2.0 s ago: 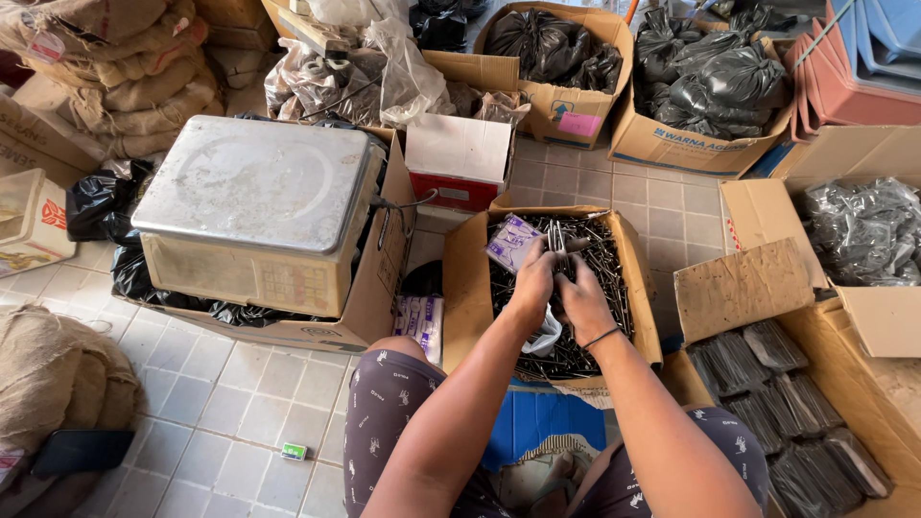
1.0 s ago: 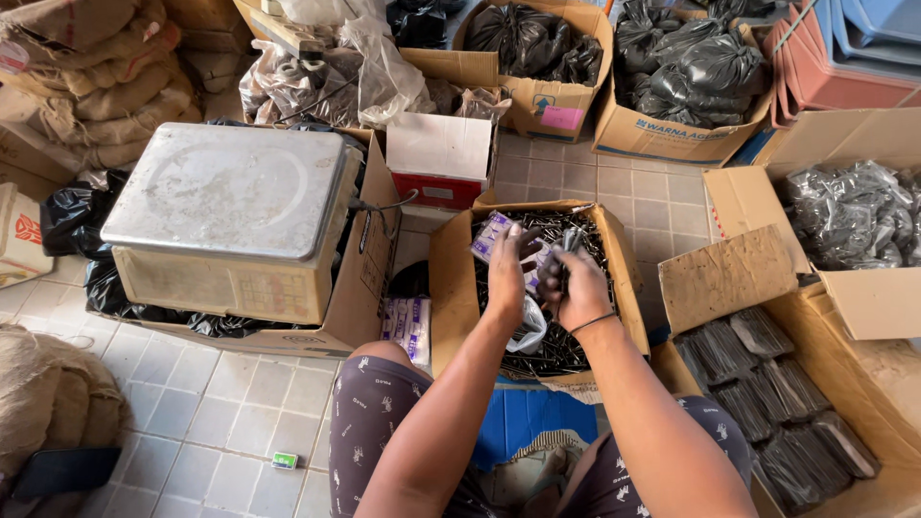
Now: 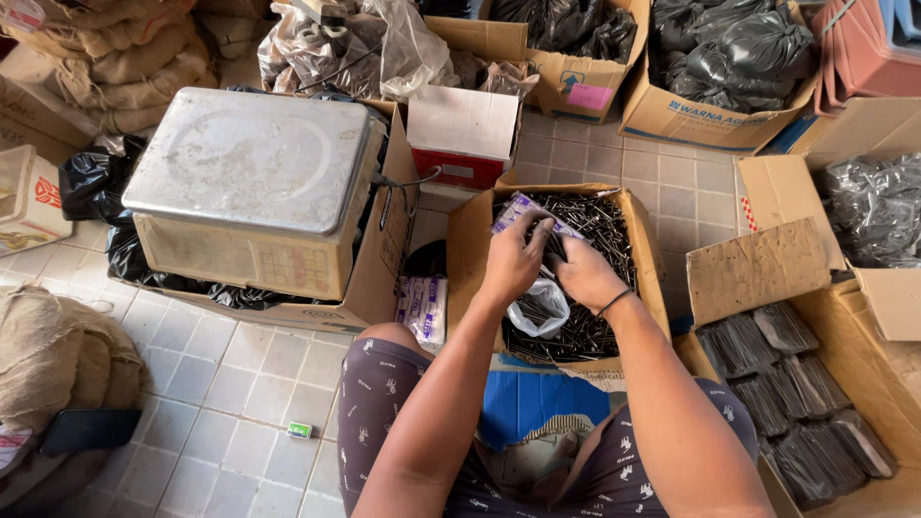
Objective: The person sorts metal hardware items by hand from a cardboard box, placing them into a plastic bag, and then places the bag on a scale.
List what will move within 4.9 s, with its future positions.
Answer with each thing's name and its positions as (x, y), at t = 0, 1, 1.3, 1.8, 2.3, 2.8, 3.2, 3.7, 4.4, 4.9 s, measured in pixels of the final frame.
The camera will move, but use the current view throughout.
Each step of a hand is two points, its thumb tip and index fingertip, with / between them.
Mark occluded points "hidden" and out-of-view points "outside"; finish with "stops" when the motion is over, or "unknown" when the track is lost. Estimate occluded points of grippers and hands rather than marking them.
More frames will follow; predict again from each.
bunch of metal nails: (550, 246) (539, 246) (534, 235) (541, 240) (553, 235) (570, 249) (530, 280) hidden hidden hidden
left hand: (553, 222)/(555, 215) (533, 229)/(535, 237) (515, 221)/(521, 232) (532, 220)/(540, 244) (547, 216)/(556, 239) (527, 224)/(524, 237) (523, 288)/(518, 289) (527, 282)/(519, 281) (529, 278)/(530, 281) (532, 285)/(520, 272)
right hand: (545, 250)/(538, 251) (540, 267)/(548, 227) (526, 244)/(539, 227) (523, 244)/(534, 226) (537, 241)/(539, 229) (551, 257)/(548, 251) (529, 289)/(531, 279) (548, 310)/(546, 303) (573, 298)/(570, 302) (623, 277)/(626, 274)

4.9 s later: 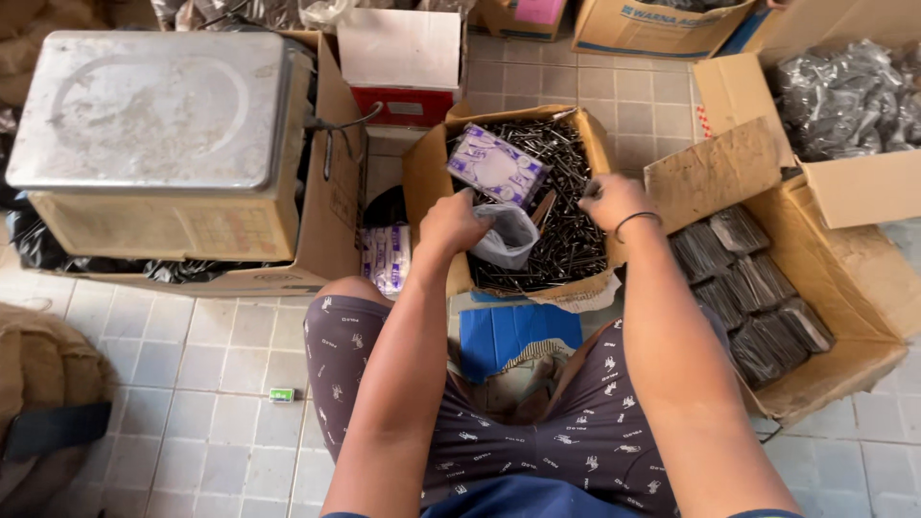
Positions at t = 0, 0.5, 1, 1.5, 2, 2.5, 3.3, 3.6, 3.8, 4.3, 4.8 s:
bunch of metal nails: hidden hidden hidden hidden hidden (560, 227) (546, 197) (556, 165) (526, 154) (509, 154) (503, 147)
left hand: (490, 219)/(477, 208) (504, 192)/(491, 184) (507, 190)/(496, 182) (509, 190)/(497, 184) (502, 191)/(492, 185) (499, 173)/(493, 170) (553, 219)/(555, 178) (550, 189)/(550, 174) (533, 167)/(537, 154) (512, 160)/(522, 167) (510, 147)/(518, 163)
right hand: (581, 202)/(585, 198) (557, 226)/(562, 225) (551, 222)/(556, 216) (540, 230)/(552, 213) (546, 228)/(550, 222) (555, 233)/(555, 231) (557, 192)/(549, 185) (556, 169)/(560, 126) (570, 180)/(579, 180) (564, 244)/(560, 246) (575, 209)/(579, 204)

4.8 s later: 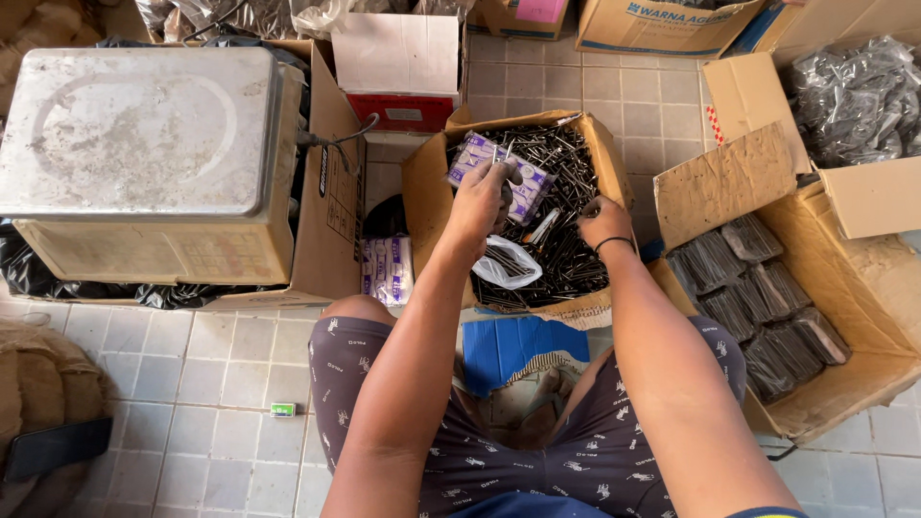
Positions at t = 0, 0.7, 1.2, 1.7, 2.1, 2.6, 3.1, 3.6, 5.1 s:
bunch of metal nails: (502, 164) (498, 165) (496, 168) (533, 181) (531, 178) (519, 173) (507, 173) (513, 175) (501, 182)
left hand: (511, 164)/(519, 180) (511, 167)/(516, 179) (511, 176)/(514, 183) (540, 183)/(544, 195) (524, 160)/(539, 178) (530, 167)/(538, 185) (507, 153)/(518, 167) (516, 160)/(522, 176) (481, 175)/(488, 163)
right hand: (580, 218)/(584, 212) (561, 221)/(565, 221) (564, 224)/(562, 222) (551, 208)/(546, 194) (539, 179)/(561, 123) (515, 166)/(505, 140) (495, 254)/(498, 133) (503, 243)/(499, 148) (488, 188)/(491, 181)

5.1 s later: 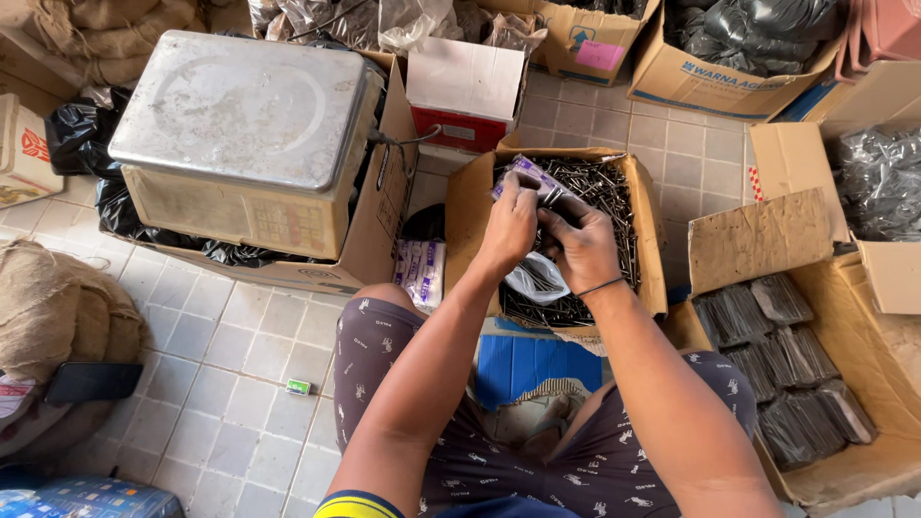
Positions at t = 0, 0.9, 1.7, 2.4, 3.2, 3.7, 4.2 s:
small clear plastic bag: (537, 279) (537, 279) (533, 279) (523, 276) (549, 266) (560, 257) (560, 257)
bunch of metal nails: (547, 206) (562, 201) (537, 247) hidden hidden hidden hidden
left hand: (531, 196)/(537, 187) (536, 203)/(532, 171) (530, 260)/(512, 247) (529, 253)/(519, 241) (545, 241)/(525, 225) (580, 212)/(569, 201) (574, 205)/(565, 197)
right hand: (534, 210)/(538, 204) (548, 204)/(553, 208) (531, 254)/(542, 247) (540, 264)/(542, 263) (620, 239)/(622, 232) (610, 264)/(617, 279) (599, 267)/(603, 283)

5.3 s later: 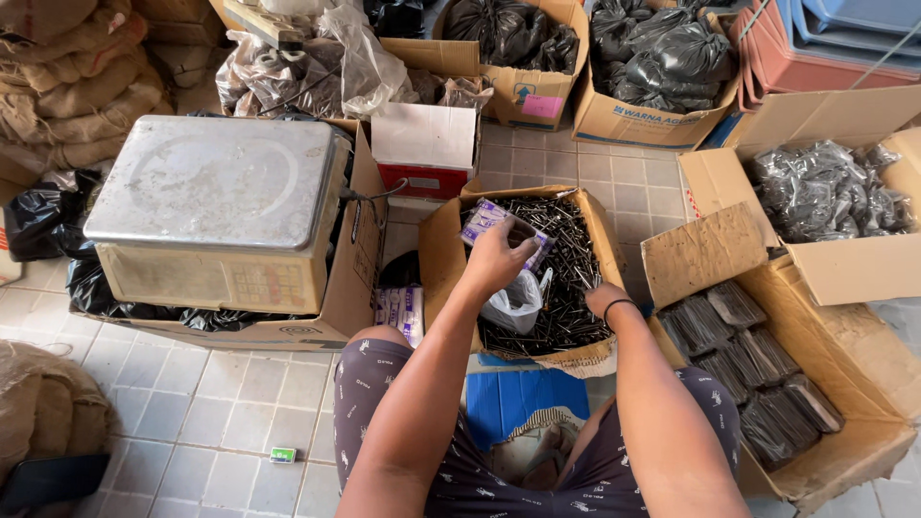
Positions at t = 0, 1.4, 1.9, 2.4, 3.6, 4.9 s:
bunch of metal nails: (589, 288) (517, 278) (511, 260) (526, 260) (518, 249) (523, 231)
left hand: (539, 242)/(535, 234) (498, 203)/(519, 208) (505, 209)/(520, 231) (526, 230)/(519, 236) (503, 223)/(504, 229) (517, 221)/(510, 250)
right hand: (597, 304)/(604, 301) (519, 262)/(511, 278) (500, 266)/(492, 278) (520, 275)/(521, 255) (516, 244)/(519, 251) (507, 241)/(510, 234)

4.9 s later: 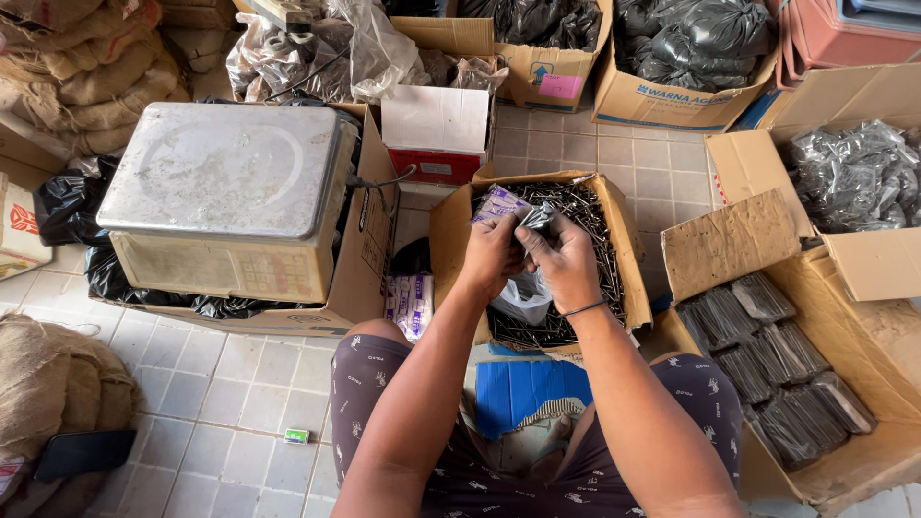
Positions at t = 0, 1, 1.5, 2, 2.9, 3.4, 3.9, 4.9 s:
small clear plastic bag: (524, 298) (524, 298) (524, 298) (524, 298) (524, 298) (524, 298) (524, 298) (505, 291)
bunch of metal nails: (534, 220) (555, 212) (549, 226) (548, 230) (542, 224) (544, 221) (548, 223) hidden
left hand: (528, 209)/(519, 239) (533, 215)/(540, 247) (536, 228)/(542, 265) (545, 232)/(554, 232) (521, 226)/(529, 252) (525, 222)/(528, 253) (502, 207)/(495, 213) (517, 267)/(512, 255)
right hand: (516, 230)/(520, 222) (540, 209)/(540, 213) (554, 215)/(555, 216) (560, 215)/(550, 219) (528, 226)/(530, 235) (533, 222)/(532, 235) (536, 226)/(544, 240) (526, 284)/(529, 284)

